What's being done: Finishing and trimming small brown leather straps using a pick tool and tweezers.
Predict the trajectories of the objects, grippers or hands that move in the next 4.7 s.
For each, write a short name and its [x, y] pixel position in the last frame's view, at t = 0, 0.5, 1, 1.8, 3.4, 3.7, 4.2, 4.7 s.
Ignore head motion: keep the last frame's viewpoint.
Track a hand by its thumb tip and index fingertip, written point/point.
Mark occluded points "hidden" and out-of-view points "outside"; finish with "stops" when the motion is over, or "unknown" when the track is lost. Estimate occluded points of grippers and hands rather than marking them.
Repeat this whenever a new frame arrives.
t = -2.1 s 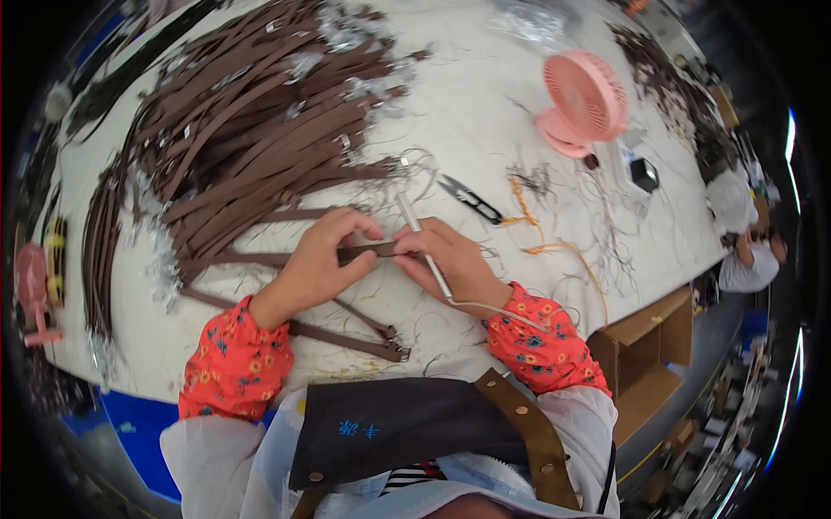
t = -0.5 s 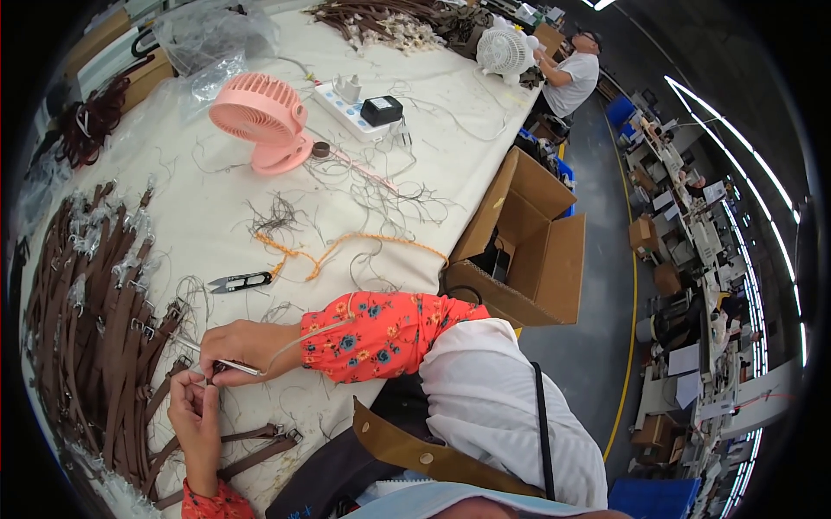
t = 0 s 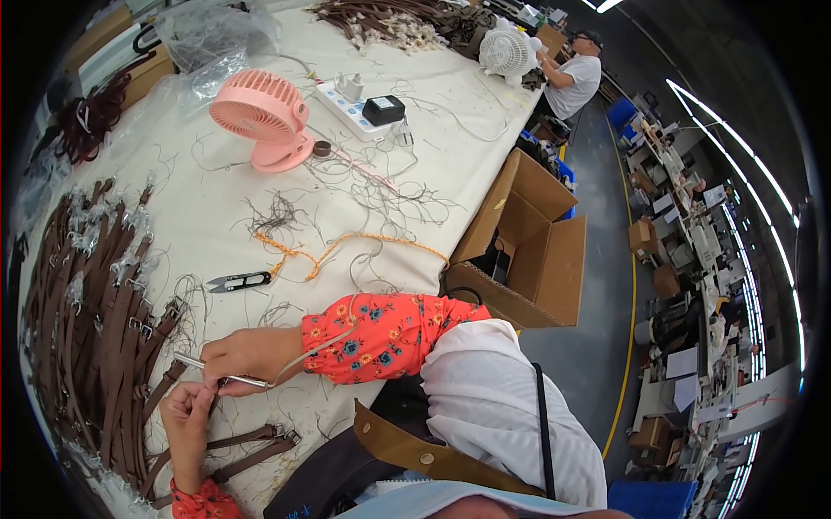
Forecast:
corded metal pick tool: [226, 372] [224, 368] [228, 370] [241, 356] [233, 341] stops
brown leather buckle strap: [165, 458] [164, 454] [162, 458] [182, 445] stops
left hand: [206, 387]/[212, 392] [215, 393]/[219, 391] [222, 396]/[224, 390] [229, 391]/[228, 376] [215, 386]/[209, 390] [215, 385]/[208, 390] [215, 385]/[209, 390] [205, 381]/[200, 385]
right hand: [230, 395]/[219, 387] [230, 394]/[220, 386] [234, 393]/[224, 387] [243, 373]/[229, 373] [222, 345]/[233, 360] stops

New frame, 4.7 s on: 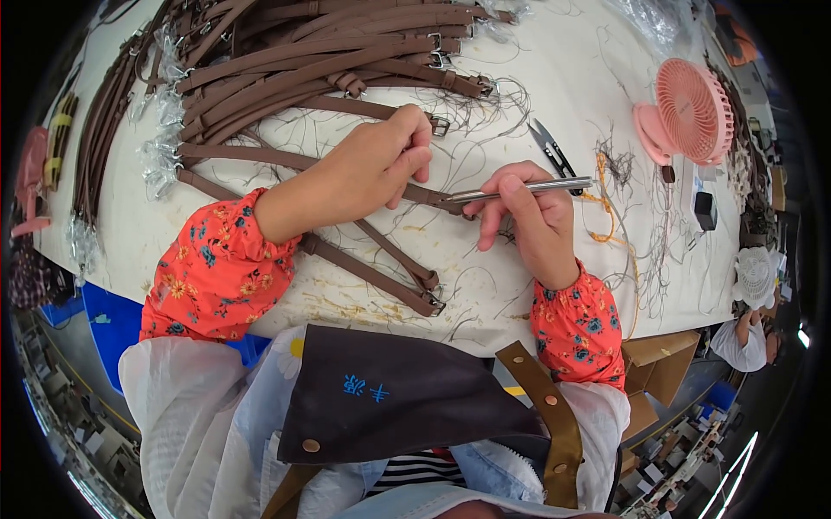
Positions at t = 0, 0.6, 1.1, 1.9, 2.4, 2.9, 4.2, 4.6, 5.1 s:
corded metal pick tool: [518, 189] [545, 187] [506, 193] [508, 195] [510, 191] [511, 184] hidden [535, 179] [536, 178]
left hand: [429, 163]/[415, 157] [427, 204]/[422, 184] [432, 204]/[429, 203] [426, 206]/[426, 206] [426, 201]/[433, 200] [431, 195]/[435, 172] [434, 175]/[427, 179] [436, 177]/[429, 181] [432, 184]/[423, 185]
right hand: [507, 175]/[484, 191] [535, 170]/[526, 166] [462, 203]/[485, 193] [463, 206]/[485, 196] [466, 198]/[486, 188] [469, 192]/[488, 183] unknown

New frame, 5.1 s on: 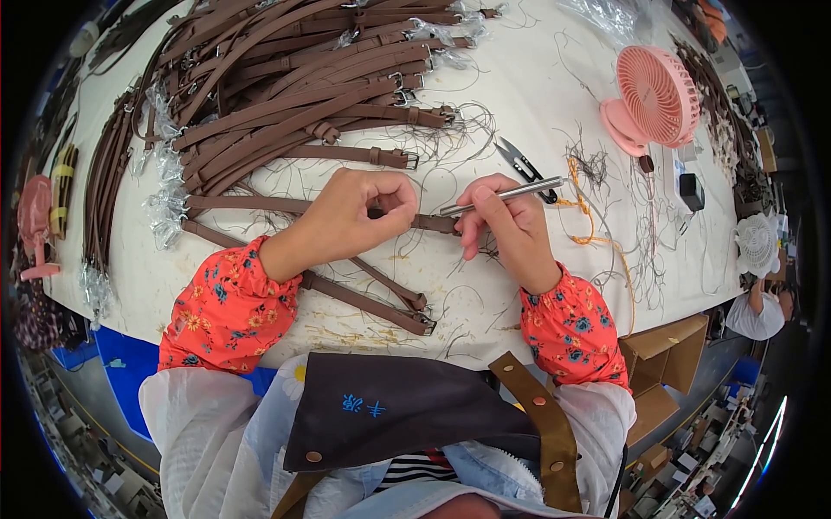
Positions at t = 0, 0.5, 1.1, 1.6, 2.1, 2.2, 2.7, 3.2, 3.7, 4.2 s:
corded metal pick tool: [506, 195] [514, 187] [509, 197] [503, 205] [497, 209] [497, 209] [494, 208] [498, 205] [498, 206] [508, 208]
brown leather buckle strap: [301, 206] [297, 217] [307, 207] [312, 205] [308, 208] [309, 208] [309, 209] [306, 207] [306, 207] [371, 283]
left hand: [411, 215]/[404, 217] [407, 226]/[403, 217] [404, 228]/[402, 214] [407, 217]/[402, 207] [411, 219]/[405, 209] [411, 219]/[404, 211] [413, 220]/[404, 210] [411, 213]/[403, 201] [412, 213]/[404, 200] [387, 270]/[391, 259]
right hand: [482, 187]/[461, 204] [499, 178]/[475, 182] [494, 187]/[464, 190] [482, 198]/[455, 211] [471, 202]/[449, 225] [470, 202]/[450, 228] [468, 203]/[448, 226] [473, 198]/[449, 220] [473, 198]/[447, 216] [483, 202]/[464, 206]

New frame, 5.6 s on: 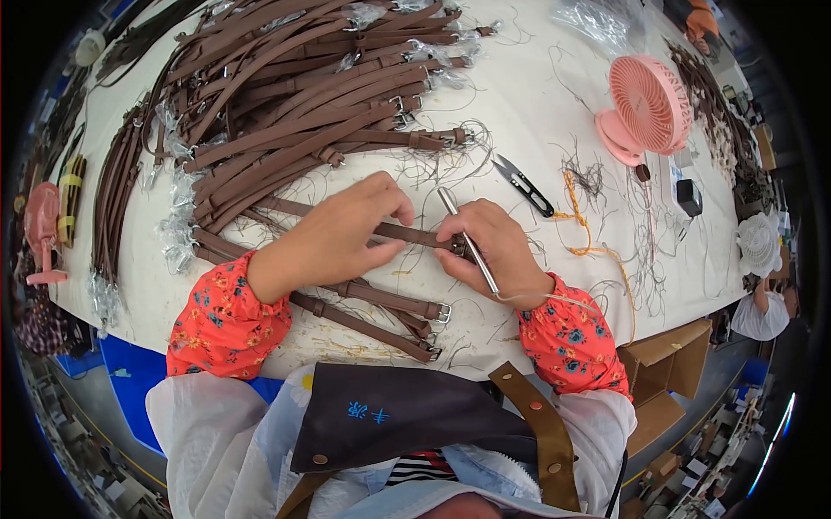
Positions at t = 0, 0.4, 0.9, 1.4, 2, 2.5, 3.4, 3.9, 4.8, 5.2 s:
corded metal pick tool: [469, 241] [515, 213] [495, 219] [493, 222] [496, 217] [495, 217] [510, 209] [494, 221] [487, 225] [496, 219]
brown leather buckle strap: [383, 230] [327, 215] [319, 213] [319, 213] [319, 213] [318, 213] [319, 222] stops
left hand: [392, 239]/[398, 220] [411, 248]/[404, 239] [412, 237]/[404, 230] [412, 237]/[405, 229] [412, 230]/[403, 225] [411, 228]/[403, 223] [405, 257]/[405, 237] [411, 254]/[406, 243] [412, 250]/[407, 239] [415, 241]/[416, 226]
right hand: [444, 252]/[448, 236] [491, 201]/[467, 191] [468, 216]/[452, 243] [463, 219]/[446, 236] [470, 211]/[450, 236] [467, 212]/[448, 233] [493, 198]/[464, 208] [469, 218]/[451, 240] [458, 226]/[457, 268] [471, 215]/[457, 251]

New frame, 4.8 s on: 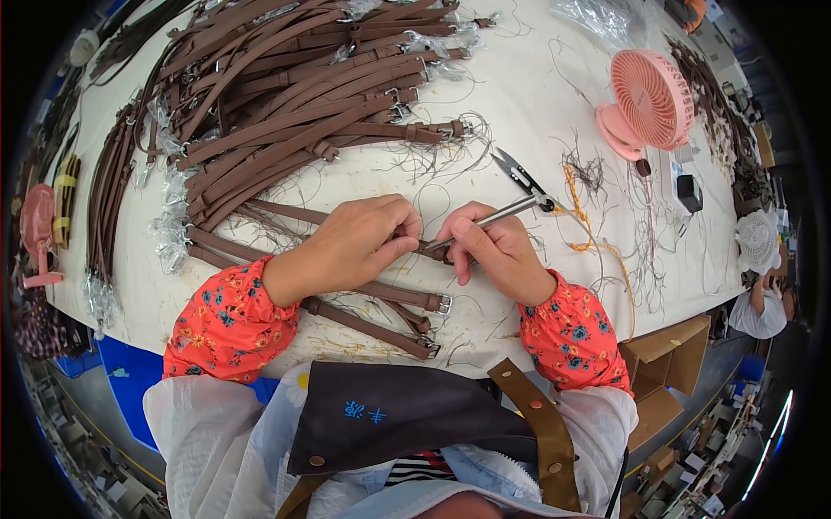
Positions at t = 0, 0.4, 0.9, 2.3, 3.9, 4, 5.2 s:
corded metal pick tool: [487, 221] [496, 214] [493, 215] [517, 206] [496, 219] stops
brown leather buckle strap: [318, 218] [318, 217] [316, 217] [381, 275] stops
brown leather buckle strap: [299, 139] [299, 139] [299, 139] [358, 111] [271, 227] [271, 227] [308, 230]
left hand: [410, 246]/[404, 235] [412, 237]/[414, 221] [413, 239]/[410, 231] [349, 146]/[363, 117] [400, 230]/[394, 230] [400, 232]/[394, 231] [400, 249]/[401, 236]
right hand: [457, 222]/[456, 264] [470, 210]/[456, 247] [467, 210]/[449, 241] [494, 197]/[468, 200] [468, 217]/[444, 227] stops

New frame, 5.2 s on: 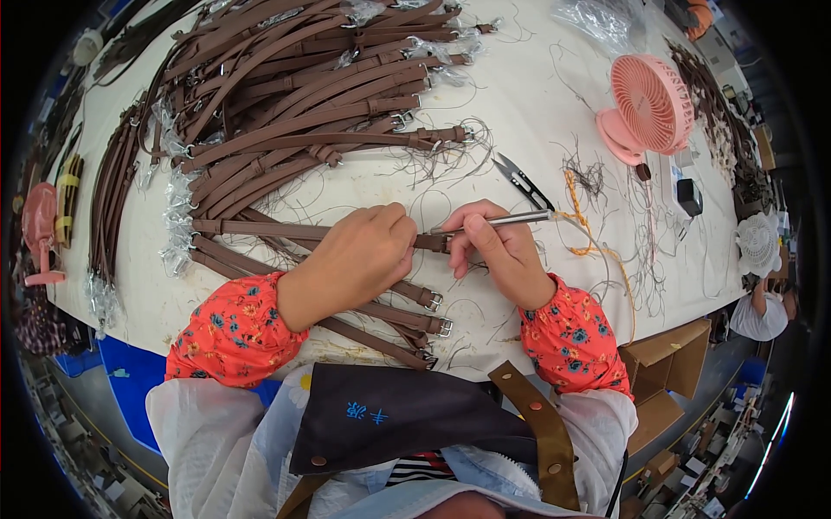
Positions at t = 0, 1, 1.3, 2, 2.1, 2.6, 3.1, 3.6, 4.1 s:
corded metal pick tool: [497, 222] hidden hidden [503, 217] [506, 214] [511, 210] [509, 209] [491, 226] [486, 228]
brown leather buckle strap: [312, 234] [306, 233] [306, 233] [356, 236] [277, 231] [303, 229] stops
left hand: [403, 253]/[404, 240] [401, 244]/[399, 233] [401, 243]/[399, 233] [366, 176]/[364, 161] [390, 229]/[388, 213] [408, 247]/[404, 228] [416, 245]/[415, 237] [409, 237]/[404, 235] [412, 240]/[406, 239]

